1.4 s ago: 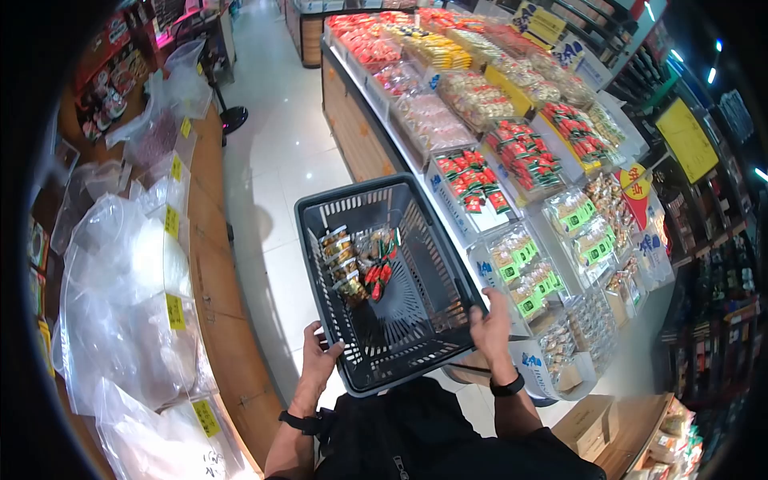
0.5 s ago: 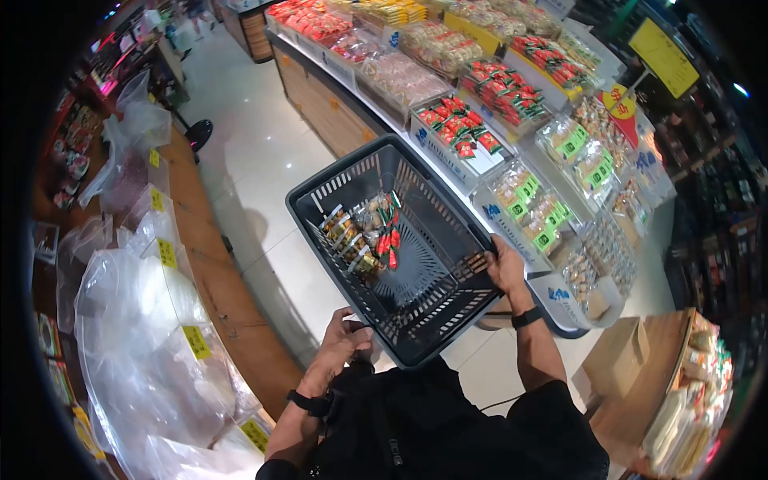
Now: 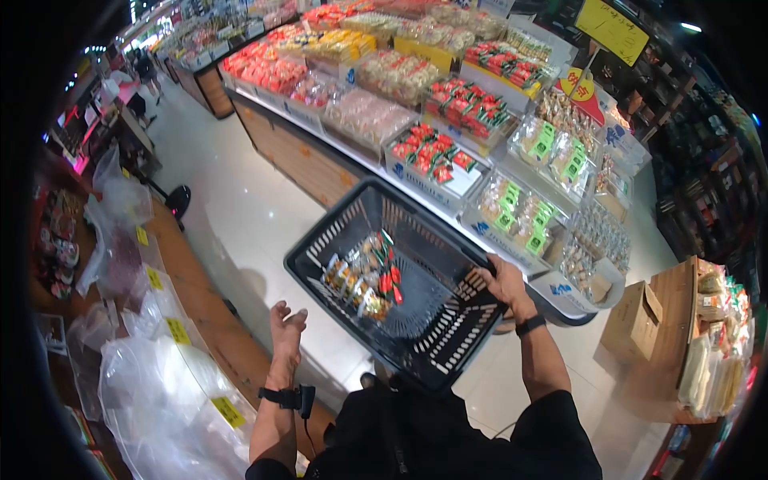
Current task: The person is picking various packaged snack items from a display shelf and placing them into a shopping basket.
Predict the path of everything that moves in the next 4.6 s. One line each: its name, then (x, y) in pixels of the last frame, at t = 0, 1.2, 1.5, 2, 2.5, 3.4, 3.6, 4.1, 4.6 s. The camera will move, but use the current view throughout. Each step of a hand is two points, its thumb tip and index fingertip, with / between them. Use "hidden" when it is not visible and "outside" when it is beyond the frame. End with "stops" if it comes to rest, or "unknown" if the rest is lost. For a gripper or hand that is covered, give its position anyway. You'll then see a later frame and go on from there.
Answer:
left hand: (303, 311)/(284, 300) (302, 255)/(309, 238) stops
right hand: (481, 270)/(488, 255) (399, 274)/(417, 268) (380, 281)/(384, 273) (380, 283)/(389, 271) (383, 285)/(389, 274) (376, 280)/(392, 273) (372, 283)/(389, 271) (376, 286)/(395, 273) (373, 285)/(382, 269)

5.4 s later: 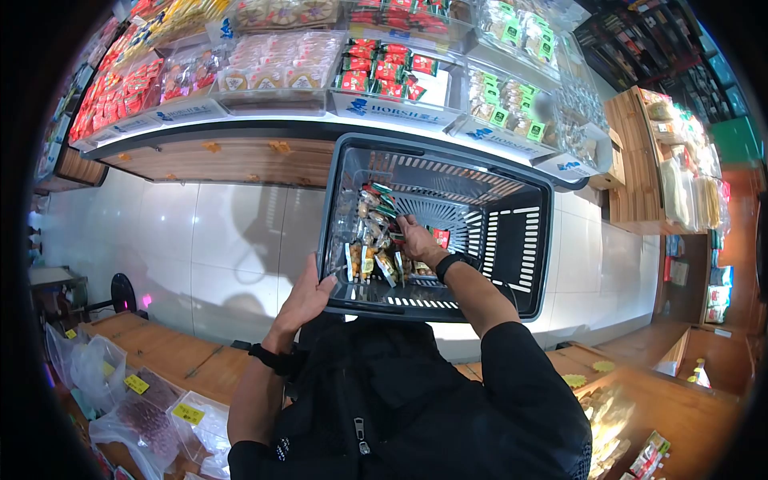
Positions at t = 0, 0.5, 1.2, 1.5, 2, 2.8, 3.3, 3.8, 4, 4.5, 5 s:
bunch of red and green snack packets: (408, 232) (409, 232) (428, 230) (426, 232) (411, 224) (409, 228) (407, 225) (399, 233) stops
right hand: (398, 248)/(397, 219) (392, 250)/(396, 222) (437, 232)/(440, 220) (434, 240)/(437, 229) (410, 217)/(410, 209) (414, 231)/(407, 219) (410, 233)/(404, 214) (437, 265)/(436, 249) (437, 270)/(435, 256) (413, 260)/(427, 265) (418, 245)/(419, 258)

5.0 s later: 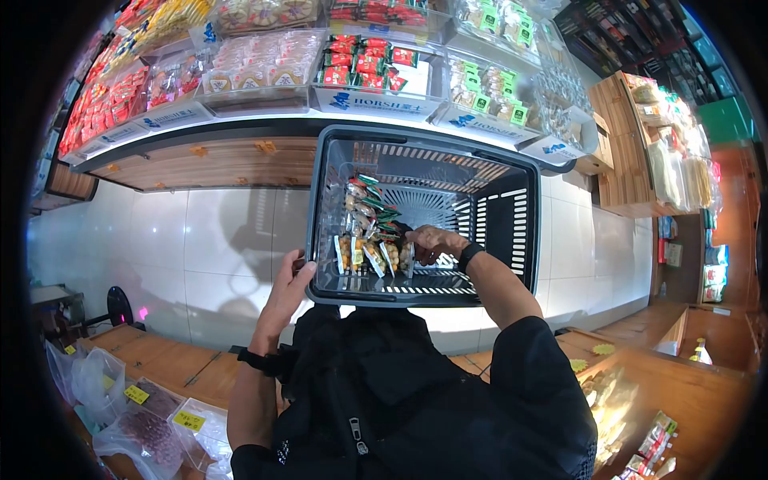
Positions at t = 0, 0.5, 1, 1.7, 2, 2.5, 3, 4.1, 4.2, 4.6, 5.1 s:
pink-clear wrapped round pastries: hidden hidden (289, 77) (289, 77) (289, 77) (289, 77) (282, 74) (239, 85) (238, 85) (265, 48) (240, 41)
pink-clear wrapped round pastries: hidden hidden (218, 84) (218, 84) (218, 84) (218, 84) (219, 81) (218, 79) (218, 79) (225, 83) (212, 56)
left hand: (312, 265)/(308, 251) (255, 301)/(261, 301) (242, 318)/(243, 315) (168, 284)/(165, 284) (155, 247)/(153, 245) (185, 108)/(182, 87) (209, 81)/(216, 65) (212, 81)/(218, 70) (212, 82)/(219, 69) (212, 89)/(224, 73) (201, 43)/(215, 35)
right hand: (407, 233)/(409, 247) (428, 237)/(429, 237) (466, 205)/(465, 202) (175, 277)/(174, 266) (178, 219)/(180, 210) (284, 72)/(288, 51) (285, 70)/(284, 60) (234, 84)/(232, 72) (236, 82)/(234, 72) (266, 38)/(275, 31) (240, 35)/(245, 32)

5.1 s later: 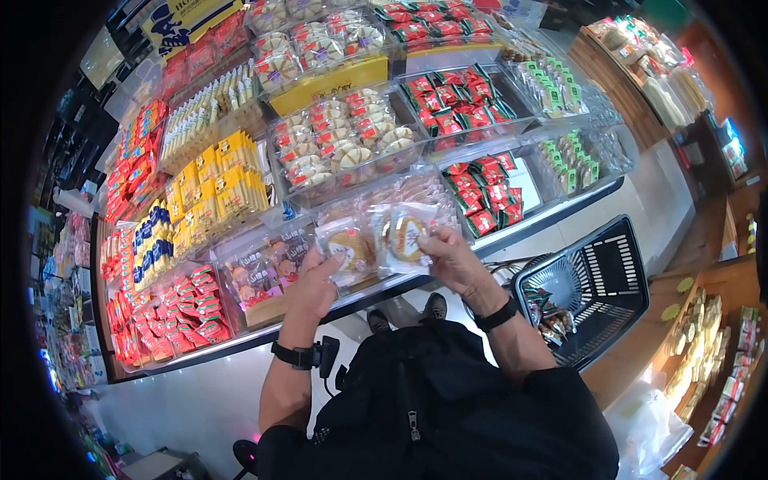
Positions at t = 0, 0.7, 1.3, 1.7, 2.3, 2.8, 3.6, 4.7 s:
pink-clear wrapped round pastries: (402, 238) (388, 266) (478, 284) (581, 293) (541, 280) (541, 279) (540, 288) hidden
pink-clear wrapped round pastries: (348, 253) (376, 265) (464, 284) (574, 295) (535, 282) (535, 281) (537, 291) hidden
left hand: (344, 254)/(344, 232) (360, 246)/(383, 242) (479, 283)/(479, 263) (508, 293)/(501, 257) (450, 277)/(446, 264) (449, 274)/(445, 263) (436, 280)/(433, 268) (349, 308)/(347, 289)
right hand: (421, 241)/(409, 228) (402, 270)/(406, 242) (488, 294)/(489, 264) (587, 295)/(586, 282) (542, 271)/(556, 287) (538, 279)/(539, 287) (542, 287)/(540, 293) (390, 144)/(382, 126)

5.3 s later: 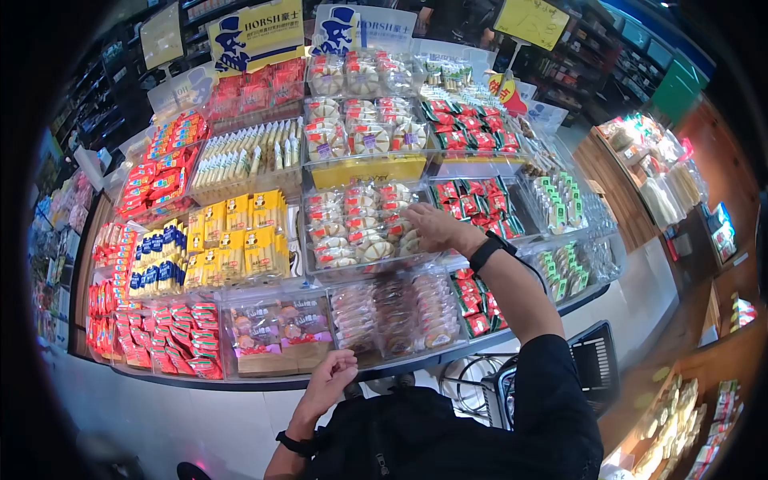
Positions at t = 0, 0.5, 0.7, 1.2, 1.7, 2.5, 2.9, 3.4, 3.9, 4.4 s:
stack of wrapped white buns with red labels: (408, 236) (407, 235) (404, 236) (404, 237) (404, 229) (415, 220) (388, 269) (380, 304) (408, 333) (554, 394)
left hand: (354, 372)/(353, 356) (366, 370)/(362, 356) (364, 372)/(361, 357) (359, 365)/(355, 349) (365, 360)/(361, 343) (362, 362)/(359, 347) (350, 316)/(369, 281) (330, 312)/(365, 286) (369, 342)/(398, 322) (450, 423)/(462, 385)
right hand: (420, 240)/(404, 214) (416, 246)/(400, 210) (419, 250)/(401, 213) (420, 251)/(390, 219) (419, 250)/(394, 225) (427, 226)/(417, 194) (404, 292)/(410, 234) (377, 354)/(411, 267) (395, 365)/(442, 301) (557, 400)/(566, 382)

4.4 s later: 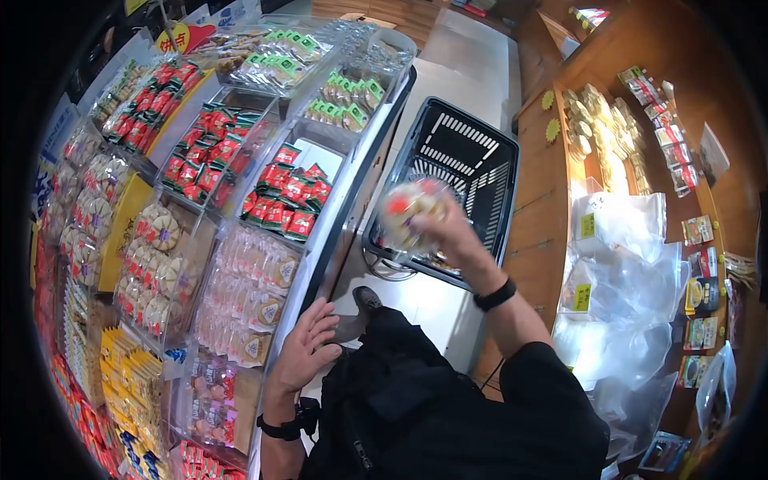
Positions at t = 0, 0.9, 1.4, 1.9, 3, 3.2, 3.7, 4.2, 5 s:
stack of wrapped white buns with red labels: (414, 214) (412, 185) (408, 194) (408, 190) (416, 185) stops
left hand: (338, 348)/(320, 299) (352, 307)/(335, 289) (349, 291)/(338, 277) (343, 298)/(331, 283) (343, 317)/(331, 305) (339, 326)/(337, 324) (288, 407)/(287, 412) (250, 450)/(247, 450) (240, 413)/(218, 407)
right hand: (415, 221)/(413, 192) (409, 192)/(421, 164) (412, 195)/(410, 180) (407, 195)/(407, 179) (418, 165)/(427, 151) (450, 122)/(450, 117) (319, 266)/(310, 254) (281, 436)/(273, 433) (210, 382)/(194, 371)

